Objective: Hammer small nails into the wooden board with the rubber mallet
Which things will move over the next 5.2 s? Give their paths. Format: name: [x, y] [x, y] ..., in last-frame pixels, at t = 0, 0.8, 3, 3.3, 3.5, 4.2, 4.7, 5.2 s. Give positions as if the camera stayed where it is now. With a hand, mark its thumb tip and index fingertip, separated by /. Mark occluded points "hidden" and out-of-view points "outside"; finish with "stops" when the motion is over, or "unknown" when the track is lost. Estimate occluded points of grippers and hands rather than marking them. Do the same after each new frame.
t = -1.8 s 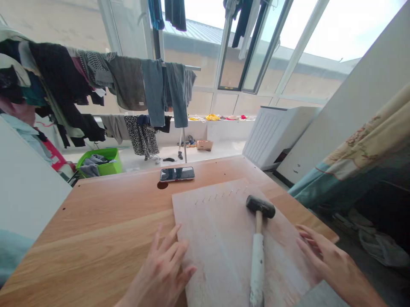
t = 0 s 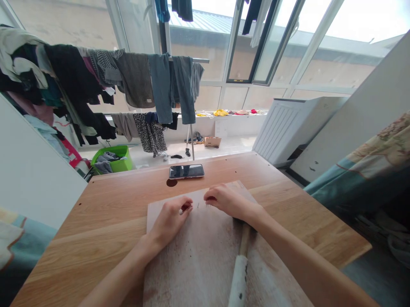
rubber mallet: [243, 250] [243, 250] [243, 250] [243, 250] [243, 250] [275, 235] [273, 239] [274, 240]
right hand: [208, 201]/[207, 208] [205, 193]/[202, 199] [243, 251]/[235, 231] [280, 242]/[275, 231] [262, 250]/[253, 233] [271, 250]/[269, 232] [269, 242]/[265, 217] [266, 237]/[261, 220]

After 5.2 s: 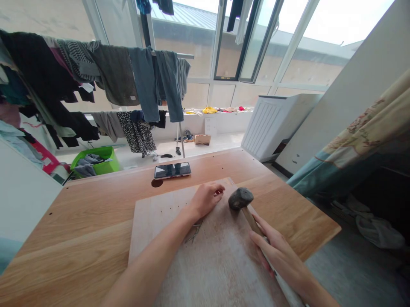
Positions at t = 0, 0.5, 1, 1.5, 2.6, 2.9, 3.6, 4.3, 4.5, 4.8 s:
rubber mallet: [257, 232] [254, 217] [250, 219] [250, 219] [257, 232] [258, 233] [242, 218] [238, 221] [238, 221] [248, 222]
left hand: [222, 194]/[227, 193] [222, 194]/[226, 186] [222, 194]/[226, 183] [222, 195]/[227, 183] [211, 195]/[215, 194] [212, 194]/[216, 194] [215, 195]/[216, 187] [212, 195]/[216, 186] [214, 196]/[216, 186] [202, 223]/[206, 218]
right hand: [249, 230]/[245, 214] [240, 207]/[238, 195] [240, 211]/[236, 195] [238, 213]/[236, 195] [250, 230]/[248, 213] [249, 230]/[249, 212] [231, 213]/[227, 197] [228, 216]/[226, 200] [228, 215]/[226, 199] [238, 216]/[236, 200]

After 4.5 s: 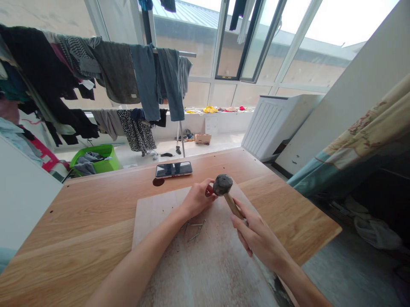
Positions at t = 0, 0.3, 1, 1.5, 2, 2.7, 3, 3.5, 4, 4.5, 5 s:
rubber mallet: [240, 221] [250, 222] [251, 223] [245, 223] [232, 224] [240, 221] [239, 221] [241, 220] [234, 221] [227, 223] [222, 225]
left hand: [216, 196]/[218, 186] [204, 222]/[208, 217] [205, 196]/[208, 197] [206, 199]/[209, 198] [205, 198]/[209, 191] [197, 218]/[206, 219] [196, 220]/[202, 214] [192, 205]/[197, 206] [195, 199]/[198, 200] [197, 200]/[199, 193] [196, 200]/[200, 193]
right hand: [231, 215]/[228, 199] [241, 217]/[238, 200] [242, 216]/[240, 199] [236, 218]/[231, 201] [223, 219]/[219, 202] [230, 218]/[227, 201] [230, 216]/[227, 201] [232, 216]/[228, 201] [226, 217]/[222, 202] [220, 219]/[215, 203] [213, 221]/[209, 204]

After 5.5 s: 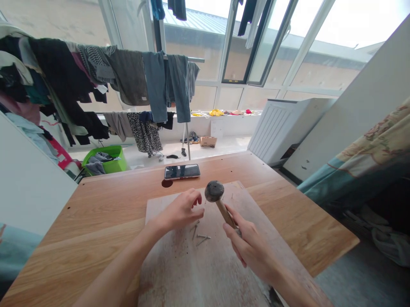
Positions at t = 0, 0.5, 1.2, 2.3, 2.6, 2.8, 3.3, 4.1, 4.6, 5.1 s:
rubber mallet: [231, 228] [241, 241] [237, 233] [222, 229] [222, 228] [221, 228] [226, 227] stops
small metal nail: [194, 232] [194, 232] [194, 232] [194, 232] [194, 232] [194, 232] [194, 232] [186, 204] [183, 206] [183, 204]
left hand: [201, 210]/[201, 207] [194, 228]/[196, 228] [196, 201]/[196, 202] [193, 205]/[200, 196] [193, 206]/[200, 197] [192, 206]/[198, 199] [194, 219]/[192, 213] [185, 208]/[190, 208] [180, 210]/[188, 214] [186, 207]/[193, 209]
right hand: [223, 222]/[220, 205] [232, 240]/[228, 222] [231, 232]/[226, 216] [214, 225]/[210, 208] [214, 225]/[209, 208] [213, 225]/[208, 209] [218, 224]/[213, 207] stops

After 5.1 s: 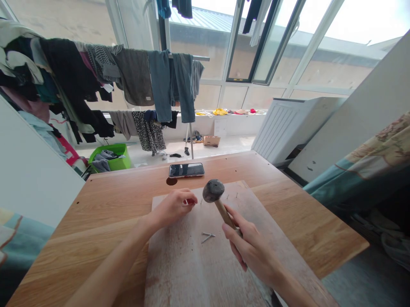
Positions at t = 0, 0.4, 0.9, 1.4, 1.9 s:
rubber mallet: [230, 227] [224, 227] [218, 230] [228, 222] [230, 222]
left hand: [191, 204]/[197, 207] [191, 205]/[197, 200] [190, 205]/[194, 199] [203, 233]/[203, 230] [200, 231]/[207, 233]
right hand: [222, 224]/[218, 206] [217, 224]/[211, 208] [209, 228]/[205, 209] [220, 219]/[216, 201] [221, 219]/[218, 202]

